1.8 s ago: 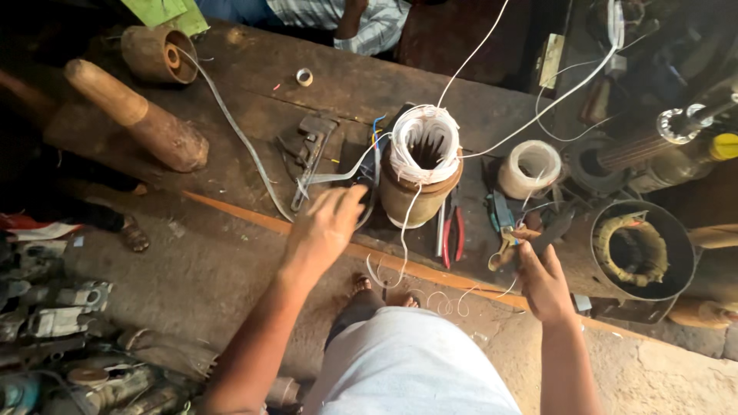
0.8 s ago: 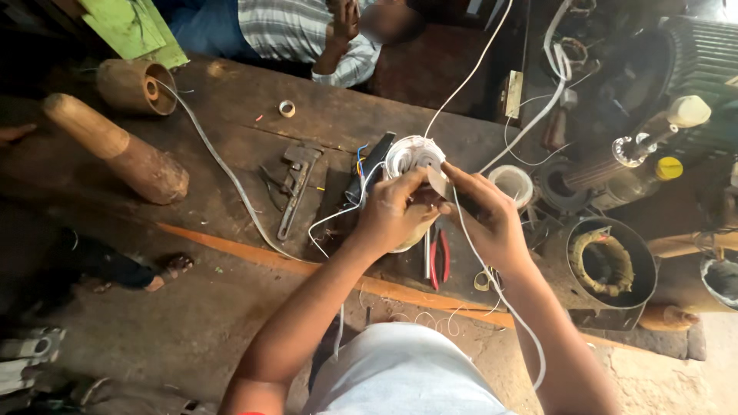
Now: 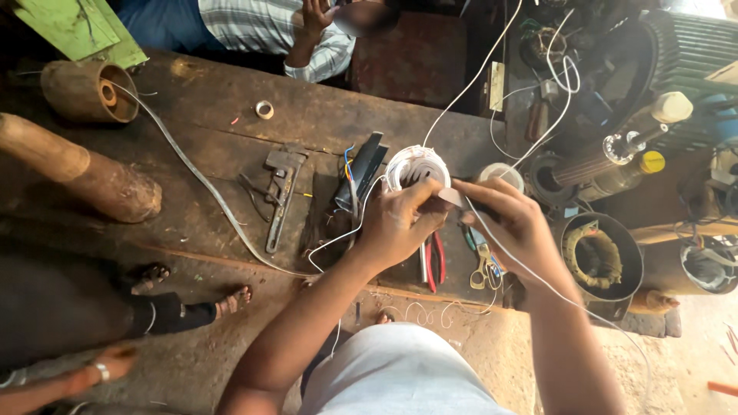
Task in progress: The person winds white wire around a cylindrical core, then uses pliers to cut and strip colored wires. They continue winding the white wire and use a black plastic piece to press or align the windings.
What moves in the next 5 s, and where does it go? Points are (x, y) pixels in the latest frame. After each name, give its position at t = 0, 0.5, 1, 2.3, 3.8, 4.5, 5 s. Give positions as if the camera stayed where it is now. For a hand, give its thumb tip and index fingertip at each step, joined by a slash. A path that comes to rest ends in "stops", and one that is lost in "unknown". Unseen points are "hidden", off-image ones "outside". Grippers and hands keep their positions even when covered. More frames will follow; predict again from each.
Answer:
knife with dark handle: (473, 205) (469, 201) (510, 244) (466, 207) (469, 245) (478, 252) (468, 240)
white lead wire: (542, 280) (560, 269) (545, 244) (545, 244) (545, 256) (557, 188) (561, 197)
left hand: (449, 209)/(444, 194) (450, 208)/(445, 192) (458, 228)/(439, 227) (447, 220)/(447, 210) (444, 240)/(454, 225) (451, 224)/(440, 214) (452, 228)/(441, 216)
right hand: (457, 216)/(458, 183) (464, 219)/(457, 190) (495, 258)/(500, 227) (444, 229)/(455, 184) (461, 265)/(452, 227) (477, 268)/(466, 228) (466, 247)/(456, 218)

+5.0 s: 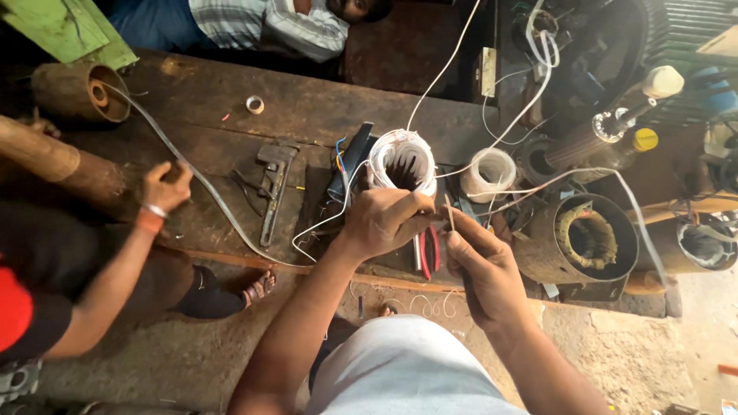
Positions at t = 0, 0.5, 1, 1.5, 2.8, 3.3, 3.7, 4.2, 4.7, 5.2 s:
knife with dark handle: (454, 231) (505, 263) (454, 223) (453, 236) (453, 231) (594, 252) (476, 261) (455, 230) (538, 246) (454, 211)
white lead wire: (547, 184) (536, 187) (538, 216) (534, 219) (530, 219) (530, 228) (534, 176) (530, 170) (540, 214) (550, 203)
right hand: (451, 237)/(442, 209) (500, 267)/(493, 227) (434, 240)/(429, 200) (438, 247)/(425, 211) (435, 248)/(427, 214) (576, 246)/(578, 216) (460, 269)/(454, 243) (453, 232)/(440, 207) (542, 262)/(533, 227) (445, 220)/(445, 188)

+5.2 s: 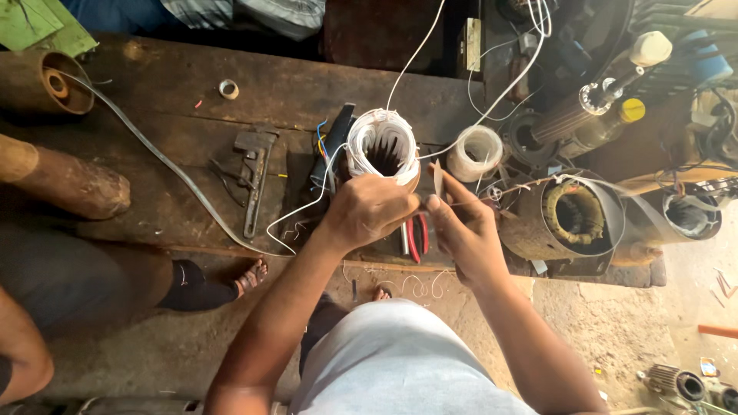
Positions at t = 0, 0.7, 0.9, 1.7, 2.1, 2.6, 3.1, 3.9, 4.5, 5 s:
knife with dark handle: (442, 194) (509, 226) (551, 209) (552, 222) (543, 231) (549, 222) (467, 236) (569, 231) (442, 217) (437, 201)
white lead wire: (540, 181) (522, 177) (521, 191) (521, 197) (522, 199) (517, 199) (508, 162) (535, 210) (532, 191) (530, 187)
left hand: (421, 210)/(408, 205) (429, 217)/(419, 203) (443, 214)/(440, 203) (432, 213)/(438, 206) (436, 230)/(443, 224) (427, 197)/(417, 199) (408, 203)/(400, 197) (417, 216)/(410, 209) stops
right hand: (433, 204)/(432, 171) (489, 232)/(485, 196) (505, 202)/(501, 197) (503, 202)/(502, 197) (493, 208)/(493, 203) (499, 206)/(498, 199) (466, 243)/(463, 204) (565, 234)/(557, 205) (439, 236)/(434, 206) (439, 208)/(431, 180)

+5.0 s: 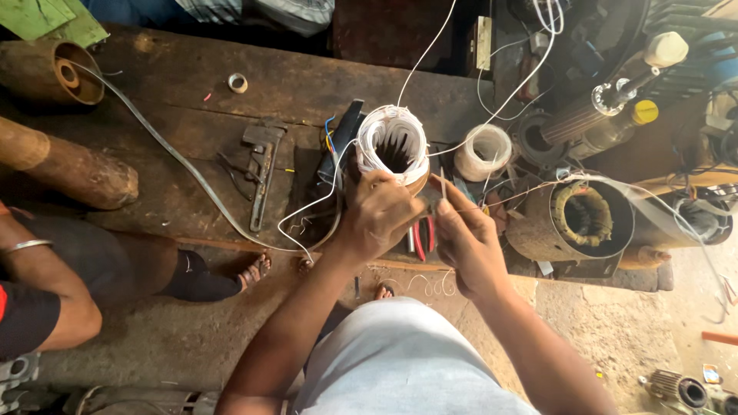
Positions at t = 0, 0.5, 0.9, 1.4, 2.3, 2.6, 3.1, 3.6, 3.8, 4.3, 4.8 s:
knife with dark handle: (445, 198) (503, 249) (455, 226) (587, 228) (469, 200) (458, 211) (475, 231) (472, 240) (570, 249) (467, 228) (507, 259)
white lead wire: (540, 187) (539, 179) (544, 195) (555, 209) (542, 212) (549, 233) (546, 207) (555, 229) (547, 224) (548, 202) (551, 201)
left hand: (425, 212)/(420, 206) (436, 216)/(429, 204) (441, 224)/(443, 210) (444, 215)/(437, 208) (437, 220)/(436, 202) (440, 230)/(429, 222) (428, 218)/(415, 221) (428, 225)/(417, 224) (429, 223)/(419, 224) (437, 222)/(426, 217) (438, 219)/(424, 216)
right hand: (447, 205)/(439, 177) (496, 249)/(489, 211) (451, 239)/(439, 207) (587, 260)/(592, 202) (450, 221)/(456, 174) (445, 221)/(442, 183) (471, 241)/(454, 203) (469, 250)/(459, 224) (538, 261)/(543, 223) (468, 237)/(456, 210) (506, 266)/(494, 232)

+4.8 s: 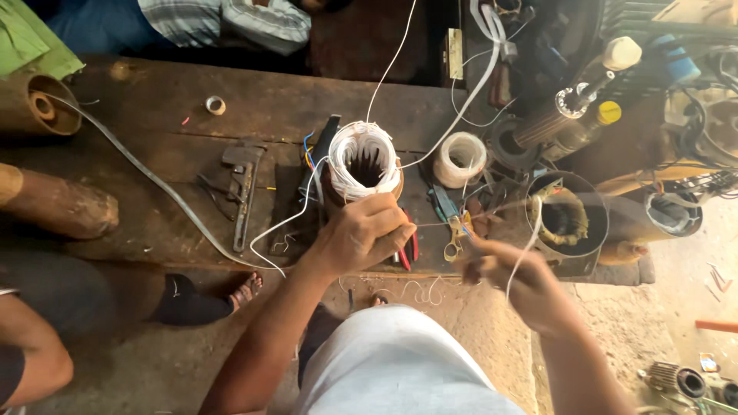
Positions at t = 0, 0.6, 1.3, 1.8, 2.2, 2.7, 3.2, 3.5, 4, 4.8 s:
knife with dark handle: (484, 263) (485, 230) (430, 218) (457, 246) (436, 236) (516, 239) (471, 278) (451, 282) (390, 251) (390, 255)
white lead wire: (521, 203) (515, 231) (513, 213) (509, 198) (516, 239) (533, 233) (362, 192) stops
white lead wire: (253, 242) (253, 242) (253, 242) (253, 242) (253, 242) (253, 242) (253, 242) (278, 253) (346, 268) (398, 254)
left hand: (413, 229)/(399, 227) (418, 231)/(395, 232) (413, 236)/(398, 229) (401, 226)/(396, 217) (401, 226)/(395, 218) (439, 235)/(431, 224) (263, 169)/(271, 153) (300, 228)/(309, 215) (342, 192)/(338, 186) (337, 240)/(330, 237)
right hand: (483, 269)/(470, 237) (488, 232)/(473, 201) (428, 226)/(418, 197) (446, 257)/(433, 218) (424, 252)/(414, 224) (505, 253)/(505, 217) (461, 291)/(457, 259) (439, 292)/(435, 263) (373, 264)/(383, 210) (372, 268)/(383, 238)

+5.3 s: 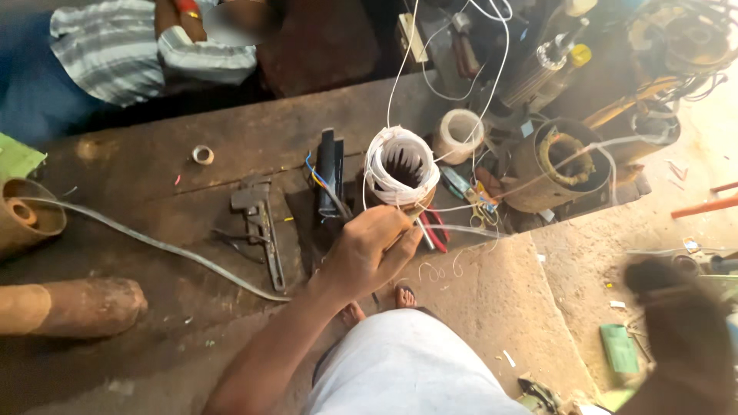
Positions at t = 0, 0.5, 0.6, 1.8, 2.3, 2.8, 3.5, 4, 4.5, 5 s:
knife with dark handle: (652, 279) (436, 225) (433, 224) (486, 264) (498, 275) (438, 242) (632, 256) (444, 227) (522, 241) (451, 269)
white lead wire: (484, 232) (479, 246) (477, 245) (490, 272) (509, 226) (508, 221) (488, 242) (513, 212) (500, 236) (485, 248)
left hand: (414, 235)/(405, 238) (424, 248)/(408, 242) (423, 250)/(407, 243) (444, 267)/(421, 259) (428, 242)/(408, 243) (425, 253)/(411, 240) (423, 249)/(401, 247) (418, 237)/(403, 246) (421, 250)/(395, 253) (421, 255)/(399, 250)
right hand: (603, 307)/(583, 275) (423, 258)/(428, 196) (420, 258)/(423, 198) (484, 275)/(474, 243) (489, 284)/(477, 252) (439, 260)/(426, 228) (614, 280)/(617, 250) (433, 236)/(430, 197) (525, 252)/(510, 213) (434, 286)/(429, 240)

